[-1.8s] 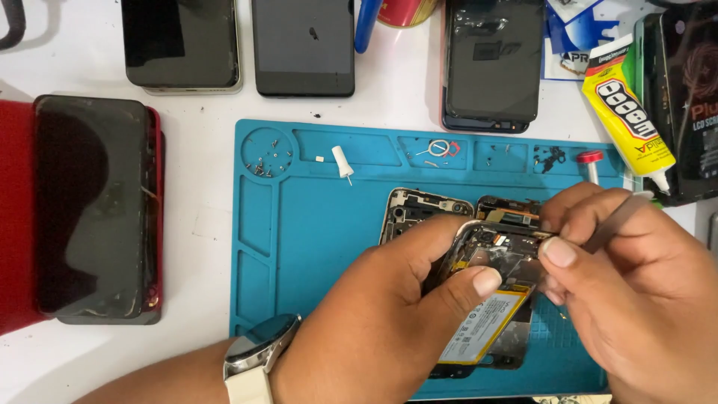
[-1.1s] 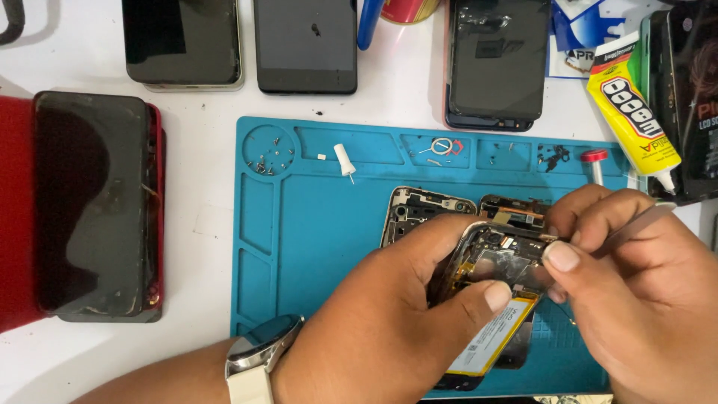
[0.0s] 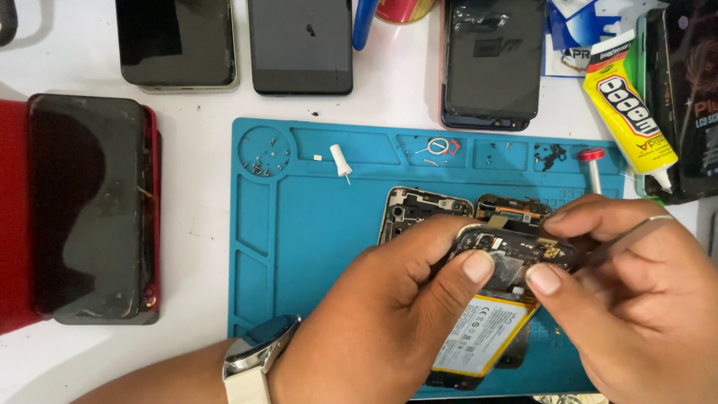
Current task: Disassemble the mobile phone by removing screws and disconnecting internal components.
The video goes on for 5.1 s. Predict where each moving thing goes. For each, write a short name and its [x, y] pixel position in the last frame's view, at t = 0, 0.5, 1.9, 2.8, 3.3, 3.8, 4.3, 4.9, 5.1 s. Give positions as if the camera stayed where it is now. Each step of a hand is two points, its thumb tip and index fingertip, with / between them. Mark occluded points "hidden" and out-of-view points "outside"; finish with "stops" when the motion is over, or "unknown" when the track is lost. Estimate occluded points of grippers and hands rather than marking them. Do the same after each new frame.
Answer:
opened Vivo phone body with yellow-edged battery: [491, 305] [485, 312] [474, 282] [443, 222] [429, 203] [389, 181] [372, 173] [371, 180] [368, 180]
curved metal tweezers: [611, 249] [603, 258] [595, 250] [569, 252] [566, 247] [607, 271] [559, 212] [528, 185] [528, 185]
long orange flex cable: hidden hidden hidden [421, 351] [421, 351] [421, 351] [421, 351] [437, 323] [432, 326]
left hand: [485, 255]/[513, 250] [475, 248]/[503, 265] [458, 229]/[477, 218] [400, 175]/[420, 155] [403, 177]/[407, 123] [340, 137]/[374, 89] [333, 130]/[352, 88] [330, 133]/[354, 86] [326, 134]/[356, 88]
right hand: [537, 271]/[562, 226] [521, 283]/[545, 229] [532, 278]/[561, 216] [520, 280]/[528, 224] [517, 285]/[517, 228] [697, 312]/[675, 212] [550, 222]/[556, 162] [470, 282]/[467, 269] [492, 276]/[478, 279]

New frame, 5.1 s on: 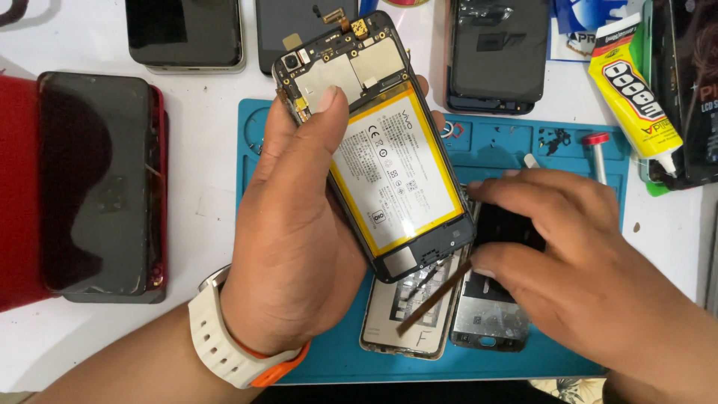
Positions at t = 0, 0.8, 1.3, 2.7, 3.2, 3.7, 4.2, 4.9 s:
opened Vivo phone body with yellow-edged battery: [376, 149] [413, 179] [433, 184] [427, 188] [422, 186] [419, 183] [445, 202] [420, 183]
curved metal tweezers: [533, 164] [533, 164] [563, 182] [584, 317] [547, 336] [506, 322] [568, 309] hidden
left hand: [336, 98]/[365, 58] [343, 110]/[442, 85] [368, 119]/[447, 91] [390, 139]/[443, 105] [374, 131]/[443, 112] [354, 128]/[440, 103] [388, 143]/[480, 130] [349, 126]/[463, 110]
right hand: [496, 256]/[483, 260] [533, 219]/[528, 213] [587, 190]/[587, 192] [568, 315]/[543, 281] [521, 321]/[504, 268] [504, 330]/[492, 276] [569, 350]/[582, 291] [640, 295]/[620, 297]

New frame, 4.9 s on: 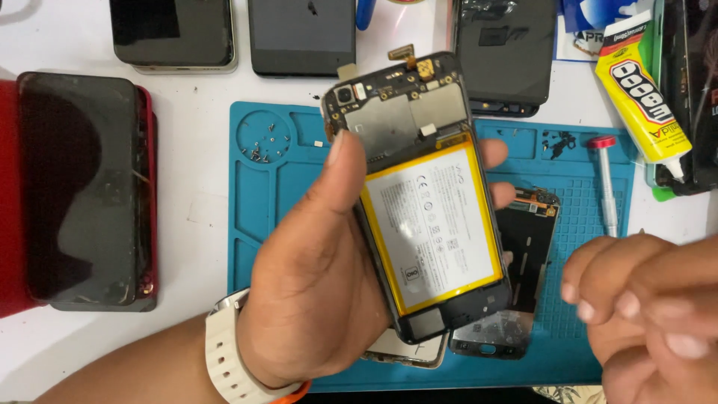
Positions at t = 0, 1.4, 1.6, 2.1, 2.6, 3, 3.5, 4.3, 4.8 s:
opened Vivo phone body with yellow-edged battery: [417, 200] [330, 132] [309, 114] [404, 182] [450, 203] [453, 204] [424, 189] [391, 161] [390, 165]
curved metal tweezers: hidden [533, 253] [607, 219] [669, 219] [614, 242] [616, 257] [515, 289] [606, 206] [597, 276]
long orange flex cable: hidden [475, 232] [547, 190] [633, 209] [594, 238] [587, 260] [517, 302] [513, 163] [509, 254]
left hand: [341, 142]/[464, 120] [162, 96]/[339, 17] [116, 94]/outside [293, 116]/[418, 72] [377, 163]/[476, 118] [377, 181]/[456, 140] [362, 168]/[437, 124] [320, 130]/[415, 70] [310, 129]/[405, 74]
right hand: [646, 313]/[624, 314] [503, 251]/[500, 196] [555, 211]/[548, 179] [601, 234]/[572, 216] [541, 266]/[530, 245] [547, 268]/[536, 261] [491, 311]/[490, 268] [584, 196]/[600, 175] [553, 275]/[537, 198]

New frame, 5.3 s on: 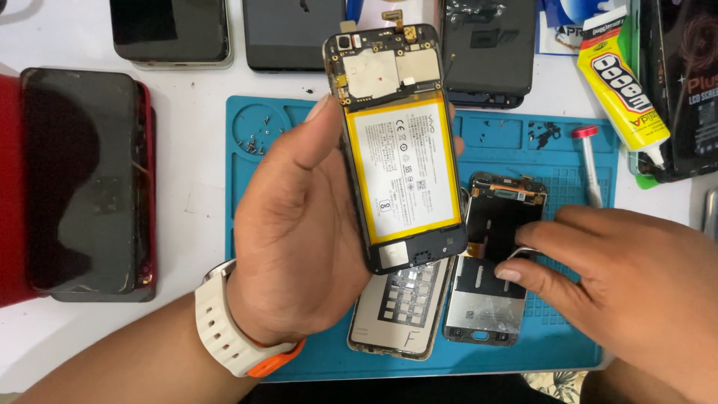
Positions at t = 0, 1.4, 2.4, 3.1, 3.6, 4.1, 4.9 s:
opened Vivo phone body with yellow-edged battery: [395, 149] [471, 280] [462, 265] [462, 260] [461, 261] [459, 268] [470, 274]
curved metal tweezers: [530, 252] [565, 155] stops
left hand: [326, 104]/[415, 70] [473, 246]/[511, 230] [474, 225]/[511, 177] [476, 220]/[514, 172] [472, 221]/[510, 174] [475, 220]/[509, 176] [482, 236]/[524, 189]
right hand: [509, 276]/[527, 246] [533, 232]/[554, 189] [517, 262]/[510, 207] [505, 248]/[507, 203] [508, 238]/[504, 200] [506, 245]/[490, 210] [543, 258]/[540, 210]

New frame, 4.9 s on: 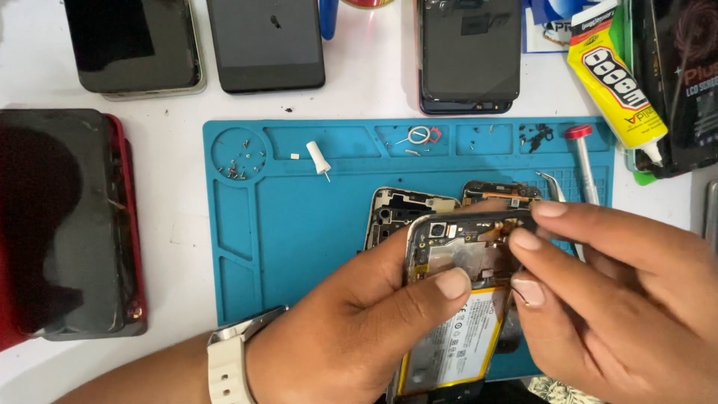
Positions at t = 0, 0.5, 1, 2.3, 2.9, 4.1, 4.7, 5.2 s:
opened Vivo phone body with yellow-edged battery: [458, 305] [455, 309] [448, 309] [459, 320] [500, 299] [485, 302] stops
left hand: [464, 279]/[508, 219] [467, 284]/[508, 210] [456, 280]/[495, 208] [462, 296]/[505, 237] [418, 244]/[494, 217] [427, 246]/[475, 215] [424, 236]/[489, 213] [424, 243]/[471, 210]
right hand: [534, 281]/[529, 231] [511, 275]/[500, 237] [503, 274]/[492, 230] [520, 277]/[541, 187] [546, 245]/[530, 201] [535, 280]/[523, 234] [544, 276]/[531, 225] [537, 286]/[526, 229]

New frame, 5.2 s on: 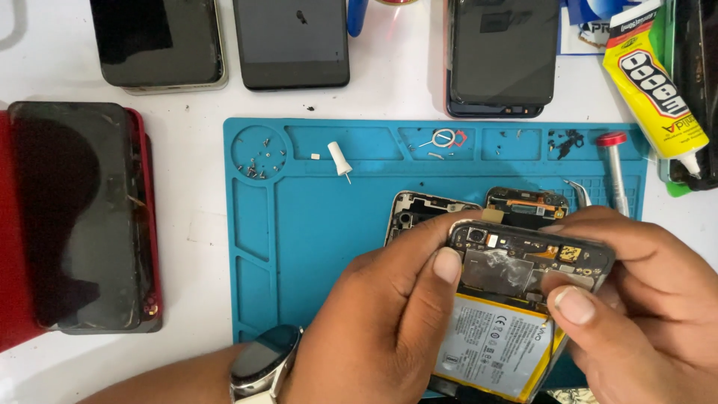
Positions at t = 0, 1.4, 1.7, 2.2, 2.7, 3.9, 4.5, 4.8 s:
opened Vivo phone body with yellow-edged battery: [510, 316] [506, 320] [512, 317] [506, 318] [499, 326] [494, 347] [494, 346] [498, 339]
left hand: [457, 251]/[502, 216] [449, 261]/[506, 238] [456, 274]/[501, 216] [455, 268]/[507, 239] [469, 276]/[461, 308] [496, 300]/[460, 329] [503, 297]/[496, 316] [508, 298]/[457, 326]
right hand: [565, 297]/[553, 236] [561, 286]/[550, 230] [565, 283]/[556, 225] [558, 288]/[546, 234] [541, 278]/[523, 253] [507, 307]/[503, 301] [502, 306]/[505, 301] [509, 292]/[512, 281]

